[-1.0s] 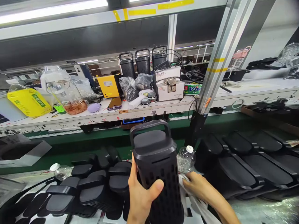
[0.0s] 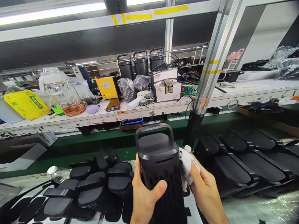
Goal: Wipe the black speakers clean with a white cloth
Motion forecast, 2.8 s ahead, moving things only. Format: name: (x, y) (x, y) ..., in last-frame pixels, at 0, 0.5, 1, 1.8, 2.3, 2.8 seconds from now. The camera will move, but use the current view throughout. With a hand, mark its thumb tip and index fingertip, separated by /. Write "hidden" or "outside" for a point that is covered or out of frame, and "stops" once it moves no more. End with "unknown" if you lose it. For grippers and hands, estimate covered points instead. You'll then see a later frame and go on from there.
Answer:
black speaker with handle: (161, 177) (166, 167) (160, 160) (137, 147) (124, 148) (143, 156)
white cloth: (186, 166) (208, 177) (207, 184) (189, 191) (181, 194) (187, 200)
left hand: (165, 177)/(143, 151) (169, 178)/(158, 154) (158, 166)/(166, 168) (123, 146)/(135, 138) (106, 149)/(121, 138) (124, 162)/(136, 149)
right hand: (188, 162)/(179, 149) (211, 161)/(198, 151) (209, 169)/(206, 170) unknown

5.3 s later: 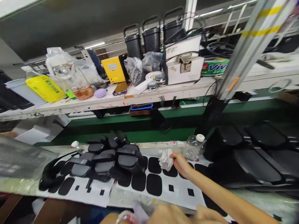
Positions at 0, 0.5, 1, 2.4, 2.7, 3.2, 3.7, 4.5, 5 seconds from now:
white cloth: (166, 159) (163, 165) (183, 170) (159, 172) (177, 180) (184, 184) (218, 131) (176, 176) (193, 150)
clear plastic bottle with white cap: (193, 147) (193, 147) (193, 147) (193, 147) (193, 147) (193, 147) (193, 147) (160, 152) (167, 158)
right hand: (169, 148)/(172, 155) (169, 157)/(169, 161) (187, 159)/(182, 155) (183, 178)/(186, 181) (204, 183)/(192, 181) (188, 175)/(179, 179) (205, 139)/(202, 134) (177, 159)/(171, 160) unknown

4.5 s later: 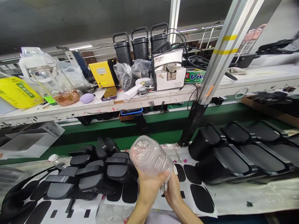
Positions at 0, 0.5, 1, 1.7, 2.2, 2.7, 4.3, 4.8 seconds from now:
white cloth: (167, 180) (181, 152) (191, 131) (113, 163) (206, 168) hidden hidden (142, 180)
clear plastic bottle with white cap: (150, 158) (158, 164) (176, 147) (183, 147) stops
black speaker with handle: (120, 169) (120, 169) (120, 169) (116, 175) (162, 164) (158, 167) (156, 181) (158, 176)
left hand: (166, 169)/(148, 152) (165, 176)/(146, 156) (151, 210)/(144, 188) (131, 192)/(131, 188) (127, 187)/(145, 169) (163, 182)/(132, 152) (129, 174)/(139, 181) (129, 175)/(138, 179)

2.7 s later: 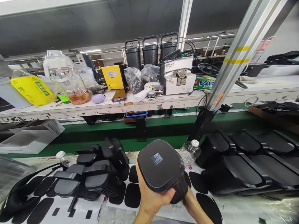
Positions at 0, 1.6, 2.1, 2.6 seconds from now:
black speaker with handle: (164, 171) (160, 186) (162, 182) (163, 184)
left hand: (172, 185)/(140, 154) (133, 177)/(143, 185) (133, 177)/(141, 183) (133, 178)/(139, 181)

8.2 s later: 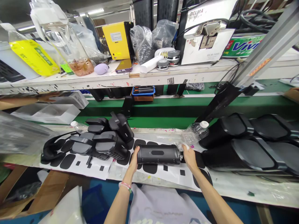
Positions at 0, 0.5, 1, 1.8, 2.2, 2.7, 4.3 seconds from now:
white cloth: (183, 147) (146, 151) (175, 151) (197, 151) (184, 152) stops
right hand: (182, 142)/(182, 143) (145, 164)/(144, 157) (176, 157)/(173, 147) (193, 150)/(191, 155) (175, 146)/(176, 146) (175, 145)/(175, 146) (177, 149)/(176, 149)

